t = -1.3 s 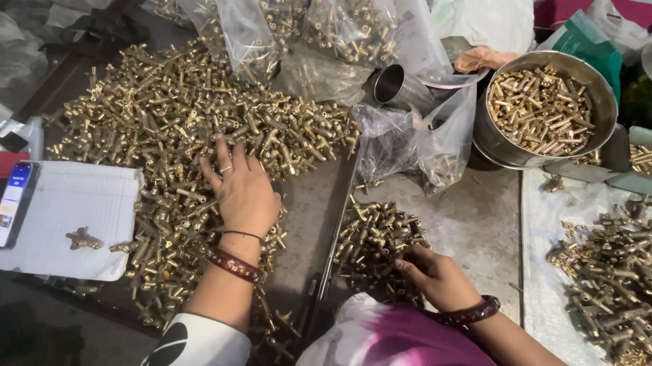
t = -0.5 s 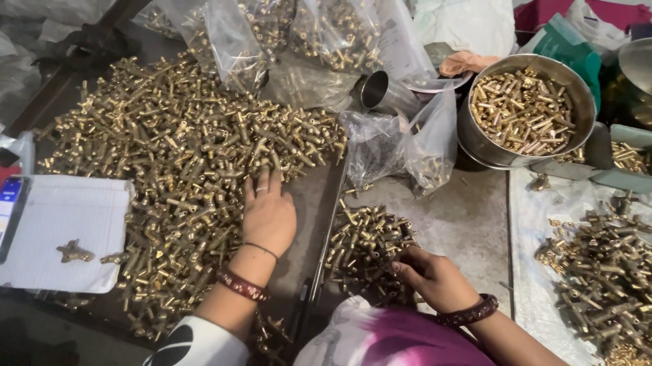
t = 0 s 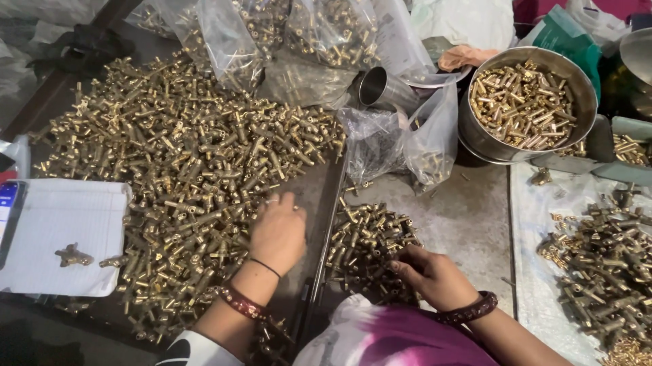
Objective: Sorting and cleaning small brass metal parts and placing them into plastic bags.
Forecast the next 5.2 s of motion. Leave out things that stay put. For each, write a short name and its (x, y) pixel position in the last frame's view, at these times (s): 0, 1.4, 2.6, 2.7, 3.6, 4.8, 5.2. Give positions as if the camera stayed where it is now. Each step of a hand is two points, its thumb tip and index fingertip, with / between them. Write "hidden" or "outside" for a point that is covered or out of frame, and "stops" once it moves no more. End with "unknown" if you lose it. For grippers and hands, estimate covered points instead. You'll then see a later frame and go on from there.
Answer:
brass valve fitting: hidden (381, 270) (394, 252) (393, 253) (390, 251) hidden hidden
brass valve fitting: hidden hidden hidden hidden hidden (343, 237) (383, 257)
left hand: (295, 230)/(296, 222) (374, 301)/(377, 250) (372, 256)/(388, 256) (375, 261)/(387, 253) (370, 274)/(384, 243) (346, 251)/(352, 238) (390, 281)/(395, 253)
right hand: (395, 266)/(398, 261) (388, 272)/(387, 273) (406, 260)/(405, 254) (406, 258)/(406, 255) (410, 247)/(403, 264) (390, 277)/(388, 279) (403, 266)/(391, 278)

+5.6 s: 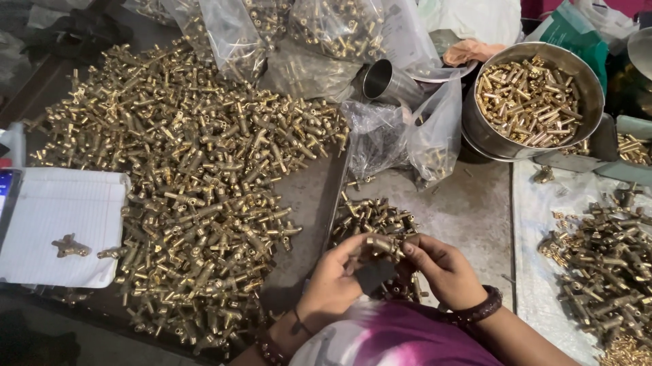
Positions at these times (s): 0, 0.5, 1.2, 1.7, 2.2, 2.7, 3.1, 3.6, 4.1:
brass valve fitting: hidden hidden hidden hidden hidden (383, 255) (392, 240) (399, 250) (396, 254)
left hand: (386, 273)/(387, 240) (382, 268)/(394, 247) (378, 256)/(390, 246) (356, 264)/(376, 232) (290, 235)/(293, 223) (362, 251)/(376, 235) (370, 268)/(382, 240) (374, 257)/(383, 268) (380, 262)/(390, 252)
right hand: (411, 250)/(398, 252) (412, 249)/(403, 262) (411, 253)/(412, 255) (409, 241)/(405, 244) (396, 257)/(397, 252) (392, 266)/(393, 253) (407, 248)/(405, 258) (410, 250)/(412, 251) (407, 254)/(413, 258)

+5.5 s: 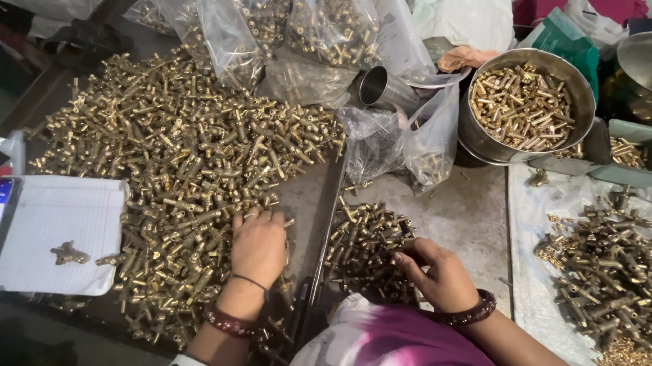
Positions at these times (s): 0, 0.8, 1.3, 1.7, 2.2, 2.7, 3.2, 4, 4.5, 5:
left hand: (275, 239)/(279, 224) (372, 282)/(383, 254) (385, 287)/(391, 256) (378, 271)/(388, 256) (377, 254)/(382, 273) (380, 266)/(391, 246) (369, 279)/(390, 240) (361, 272)/(376, 244) (370, 270)/(383, 246) (361, 279)/(382, 244)
right hand: (399, 259)/(403, 251) (399, 262)/(399, 256) (397, 268)/(391, 273) (408, 256)/(406, 273) (402, 265)/(406, 259) (405, 261)/(410, 267) (412, 251)/(407, 266) (403, 260)/(397, 274) (401, 260)/(401, 260) (407, 250)/(396, 258)

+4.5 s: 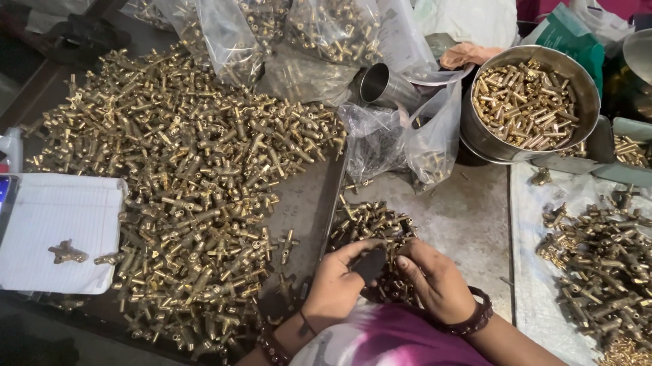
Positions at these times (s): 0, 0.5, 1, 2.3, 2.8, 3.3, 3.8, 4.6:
brass valve fitting: hidden hidden hidden (402, 256) (400, 250) (393, 238) hidden hidden
left hand: (369, 270)/(382, 246) (360, 279)/(382, 244) (289, 262)/(287, 233) (380, 272)/(392, 274) (379, 273)/(393, 249) (354, 272)/(373, 228) (260, 205)/(267, 192) (373, 255)/(382, 247)
right hand: (401, 261)/(401, 260) (407, 250)/(396, 258) (394, 259)/(399, 250) (413, 254)/(411, 262) (412, 251)/(412, 260) (411, 245)/(408, 244) (402, 257)/(404, 247) (413, 253)/(403, 259)

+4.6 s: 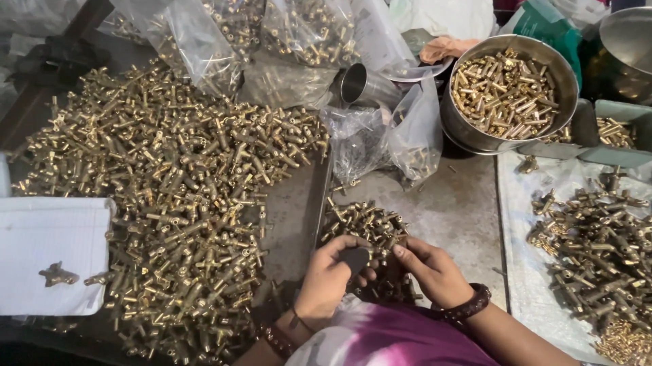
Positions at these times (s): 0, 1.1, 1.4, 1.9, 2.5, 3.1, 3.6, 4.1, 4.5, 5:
brass valve fitting: hidden hidden hidden hidden hidden (381, 259) (390, 252) (394, 257) (393, 260) (384, 253)
left hand: (359, 255)/(369, 247) (368, 255)/(381, 258) (369, 259)/(378, 248) (356, 278)/(377, 242) (281, 241)/(262, 230) (373, 277)/(380, 253) (378, 270)/(380, 256) (370, 258)/(387, 269) (374, 263)/(387, 263) (361, 282)/(375, 247)
right hand: (400, 251)/(391, 258) (399, 255)/(402, 255) (398, 253)/(400, 252) (402, 242)/(391, 250) (389, 256)/(392, 246) (397, 247)/(393, 272) (401, 248)/(399, 262) (402, 258)/(404, 256) (401, 257)/(404, 255) (399, 245)/(398, 261)

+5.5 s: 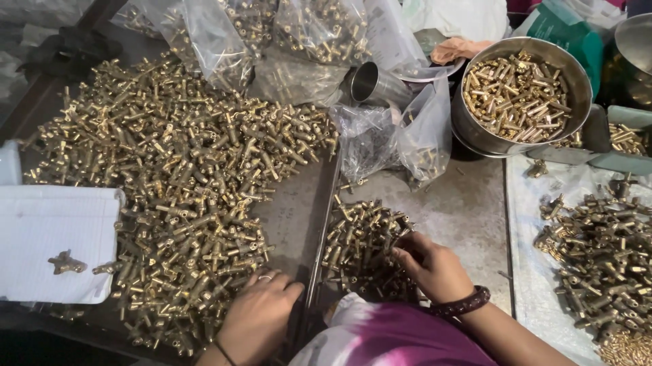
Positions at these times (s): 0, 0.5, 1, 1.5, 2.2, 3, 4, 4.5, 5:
left hand: (276, 309)/(294, 291) (274, 311)/(285, 298) (276, 300)/(286, 292) (280, 268)/(283, 251) (366, 264)/(366, 250) (380, 266)/(385, 266) (355, 266)/(363, 209) (330, 268)/(332, 224) (326, 258)/(333, 223)
right hand: (398, 253)/(402, 240) (400, 256)/(404, 249) (394, 258)/(398, 249) (399, 260)/(404, 252) (388, 269)/(387, 267) (403, 252)/(404, 268) (406, 241)/(408, 227) (395, 258)/(397, 254) (417, 253)/(416, 249)

